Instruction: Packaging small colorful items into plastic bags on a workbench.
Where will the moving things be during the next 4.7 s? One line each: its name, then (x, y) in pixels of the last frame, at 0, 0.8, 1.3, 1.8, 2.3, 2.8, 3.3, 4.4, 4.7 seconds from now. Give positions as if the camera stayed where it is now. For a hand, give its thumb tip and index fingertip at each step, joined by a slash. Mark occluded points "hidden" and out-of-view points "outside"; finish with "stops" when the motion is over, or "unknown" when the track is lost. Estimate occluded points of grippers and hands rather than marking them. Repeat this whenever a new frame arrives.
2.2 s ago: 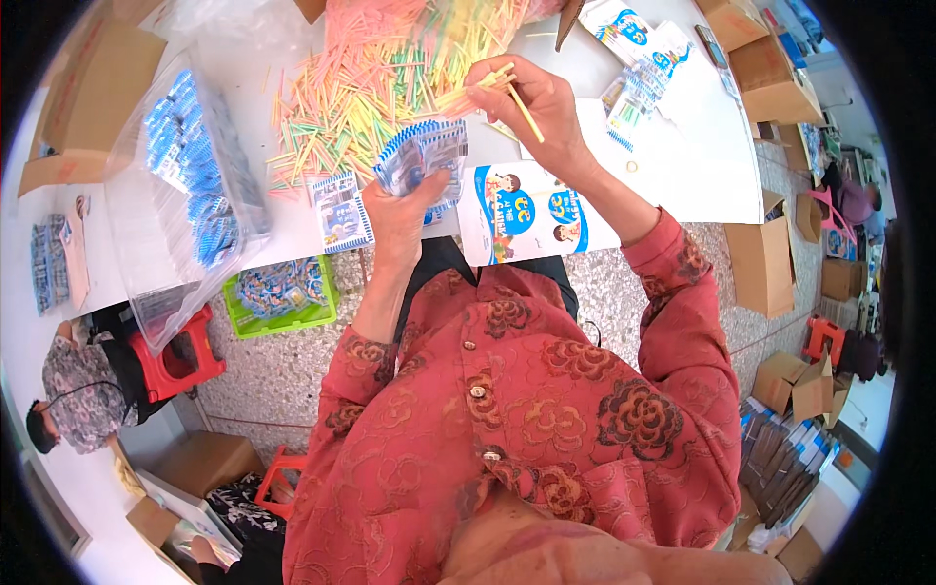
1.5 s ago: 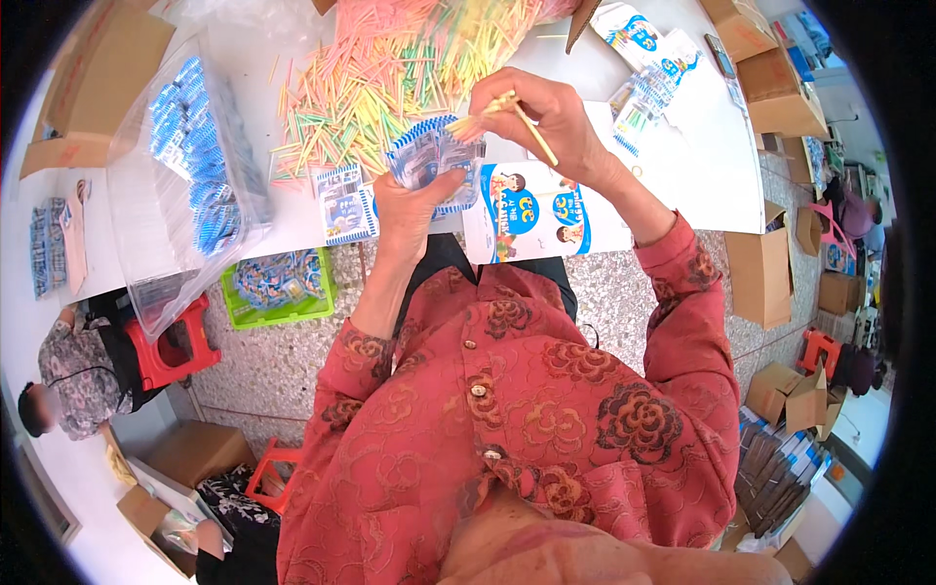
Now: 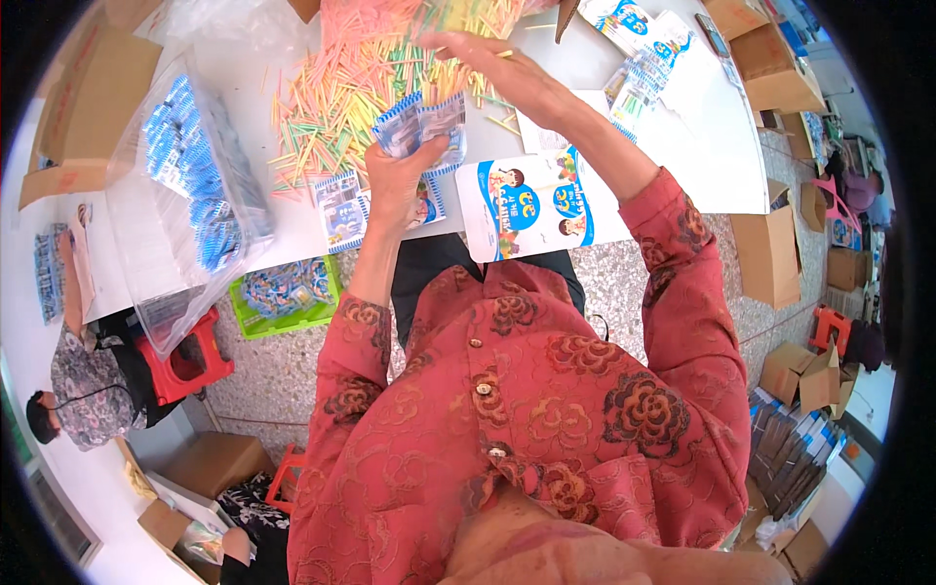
stack of blue-striped plastic bags: (409, 130) (394, 145) (396, 143) (413, 140) (435, 146) (425, 155) (423, 154) (409, 165) (408, 180)
blue-striped plastic bag: (443, 127) (434, 142) (478, 114) (627, 109) stops
bunch of colorful candy sticks: (443, 124) (434, 145) (477, 129) (622, 113) (624, 121) stops
single yellow candy stick: (505, 54) hidden hidden (703, 144) (701, 142) (701, 142) hidden hidden hidden
left hand: (445, 141)/(434, 117) (434, 154)/(419, 127) (412, 150)/(407, 130) (424, 151)/(422, 138) (451, 157)/(442, 138) (446, 166)/(438, 144) (435, 168)/(428, 150) (434, 180)/(424, 153) (432, 197)/(427, 175)
right hand: (449, 59)/(419, 55) (463, 108)/(456, 97) (506, 80)/(503, 76) (650, 89)/(647, 89) (628, 87)/(632, 76) (463, 134)/(476, 132) (460, 139)/(469, 126) (455, 156)/(449, 134) (471, 195)/(462, 186)

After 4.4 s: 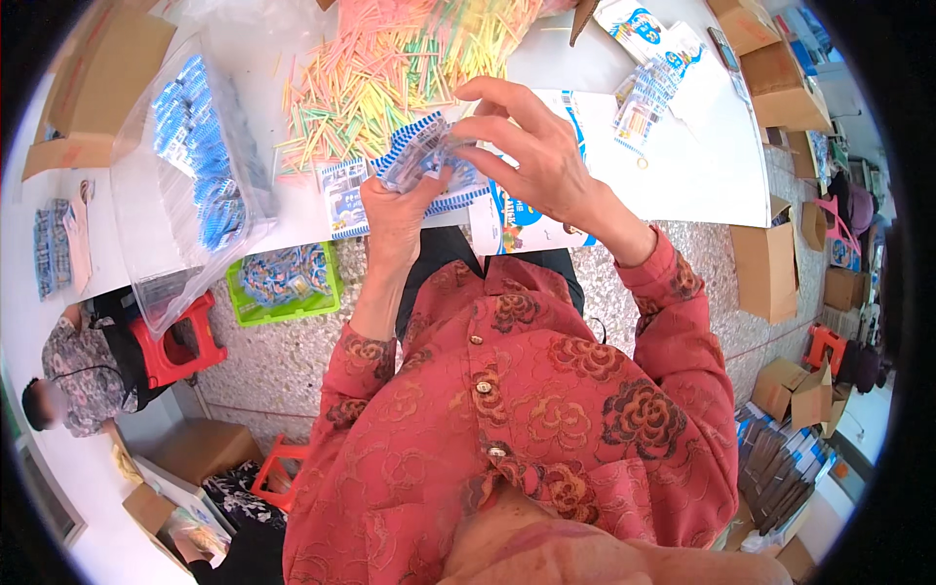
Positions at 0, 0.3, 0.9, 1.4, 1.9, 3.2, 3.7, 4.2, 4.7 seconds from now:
stack of blue-striped plastic bags: (418, 154) (417, 168) (410, 198) (340, 211) (336, 211) (376, 188) (418, 169) (440, 172) (440, 174)
bunch of yellow and green candy sticks: hidden hidden hidden hidden hidden (498, 94) (503, 93) (522, 136) (517, 156)
left hand: (442, 171)/(434, 143) (439, 187)/(435, 165) (429, 215)/(420, 192) (353, 216)/(334, 195) (348, 220)/(332, 201) (396, 203)/(379, 180) (434, 186)/(419, 165) (458, 187)/(445, 158) (463, 192)/(452, 162)
right hand: (466, 147)/(462, 124) (479, 186)/(470, 176) (471, 177)/(460, 164) (383, 95)/(389, 90) (366, 103)/(382, 78) (486, 105)/(489, 89) (487, 105)/(481, 98) (495, 137)/(496, 119) (495, 167)/(492, 149)

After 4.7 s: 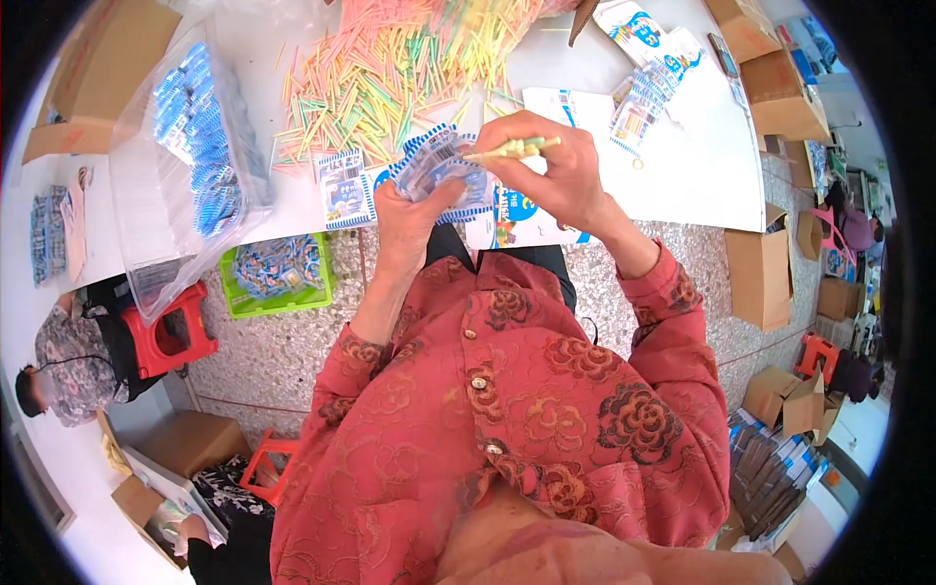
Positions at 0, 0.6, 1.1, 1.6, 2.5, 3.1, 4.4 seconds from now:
stack of blue-striped plastic bags: (436, 167) (442, 169) (440, 176) (437, 184) (437, 171) (437, 145) (426, 158)
bunch of yellow and green candy sticks: (512, 149) (499, 114) (493, 120) (493, 125) (503, 111) (522, 137) (515, 104)
left hand: (458, 185)/(448, 155) (454, 181)/(446, 162) (447, 192)/(441, 167) (445, 206)/(444, 175) (455, 200)/(452, 166) (464, 166)/(449, 129) (462, 165)/(432, 148)
right hand: (490, 159)/(487, 142) (491, 132)/(486, 119) (485, 150)/(475, 139) (479, 150)/(470, 141) (487, 123)/(477, 111) (505, 148)/(502, 137) (501, 119)/(498, 104)

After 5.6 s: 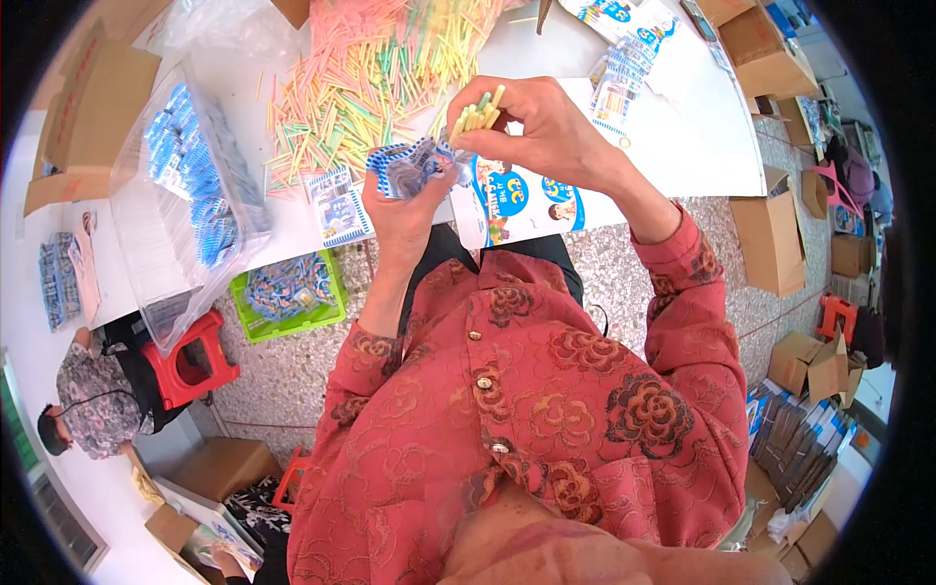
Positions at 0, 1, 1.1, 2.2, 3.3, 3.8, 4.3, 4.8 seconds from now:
stack of blue-striped plastic bags: (409, 167) (399, 135) (398, 135) (422, 158) (446, 197) (466, 194) (469, 198) (457, 190)
blue-striped plastic bag: (445, 158) (440, 131) (442, 127) (611, 108) (610, 116) stops
bunch of yellow and green candy sticks: (475, 118) (437, 132) (439, 133) (606, 109) (607, 117) stops
left hand: (451, 172)/(427, 151) (446, 147)/(422, 115) (443, 146)/(420, 115) (420, 155)/(416, 137) (464, 208)/(442, 183) (471, 205)/(464, 183) (477, 208)/(466, 183) (466, 206)/(455, 184)
right hand: (465, 136)/(459, 127) (457, 89)/(421, 75) (466, 84)/(431, 69) (627, 96)/(622, 106) (484, 207)/(502, 198) (495, 185)/(490, 172) (499, 181)/(494, 173) (498, 183)/(492, 151)

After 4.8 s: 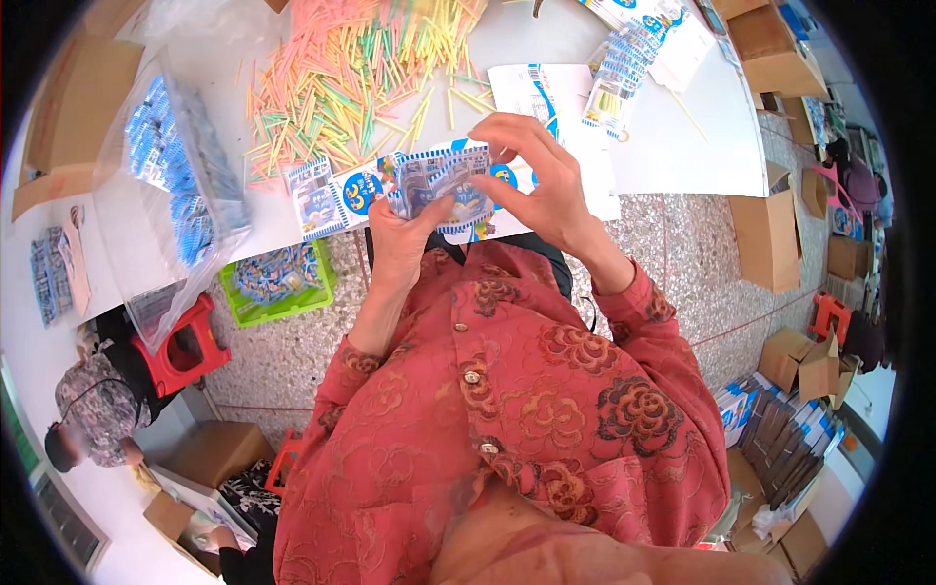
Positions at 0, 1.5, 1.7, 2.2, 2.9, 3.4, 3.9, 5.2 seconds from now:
stack of blue-striped plastic bags: (439, 184) (422, 204) (408, 203) (323, 204) (318, 207) (326, 207) (337, 196) (384, 159)
bunch of yellow and green candy sticks: hidden hidden hidden hidden hidden hidden (431, 65) (468, 68)
left hand: (449, 200)/(437, 176) (443, 213)/(436, 194) (429, 211)/(422, 193) (343, 212)/(324, 200) (338, 217)/(320, 202) (345, 215)/(325, 201) (361, 202)/(339, 187) (406, 173)/(394, 152)
right hand: (482, 178)/(476, 145) (465, 196)/(458, 183) (448, 200)/(440, 193) (345, 96)/(345, 88) (334, 92)/(331, 87) (355, 87)/(366, 78) (417, 79)/(422, 62) (443, 83)/(439, 80)

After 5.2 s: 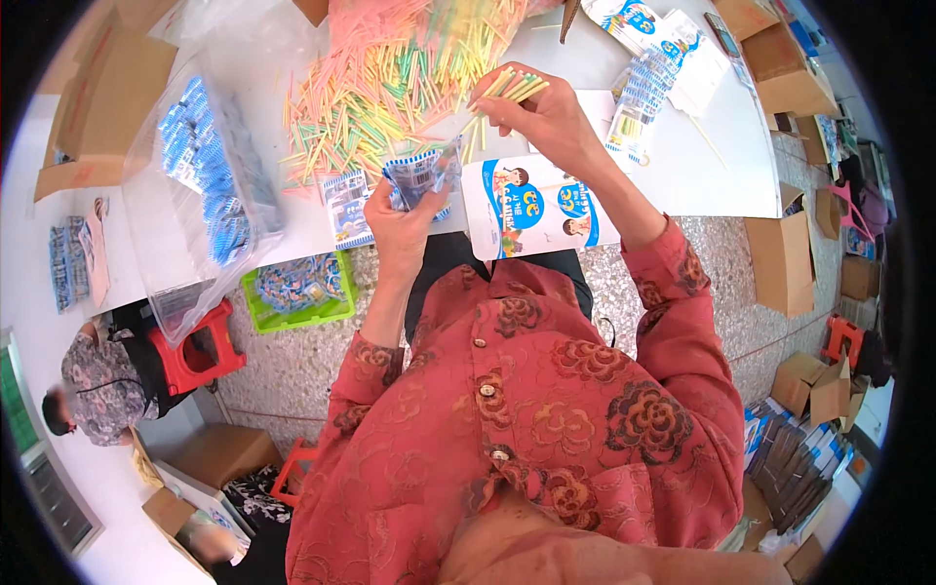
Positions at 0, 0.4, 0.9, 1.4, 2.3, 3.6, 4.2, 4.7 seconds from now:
stack of blue-striped plastic bags: (421, 174) (434, 173) (435, 157) (449, 149) (448, 155) (401, 166) (408, 168) (429, 164)
bunch of yellow and green candy sticks: (505, 92) (494, 126) (483, 116) (477, 121) (467, 144) (424, 149) (431, 149) (453, 149)
left hand: (442, 188)/(431, 168) (454, 183)/(443, 165) (459, 168)/(448, 154) (468, 169)/(455, 147) (474, 175)/(459, 148) (427, 174)/(411, 158) (434, 179)/(419, 161) (451, 181)/(440, 160)
right hand: (482, 105)/(477, 102) (474, 151)/(473, 143) (464, 127)/(460, 117) (472, 86)/(453, 97) (486, 88)/(436, 112) (493, 135)/(466, 125) (479, 137)/(474, 131) (489, 101)/(480, 88)

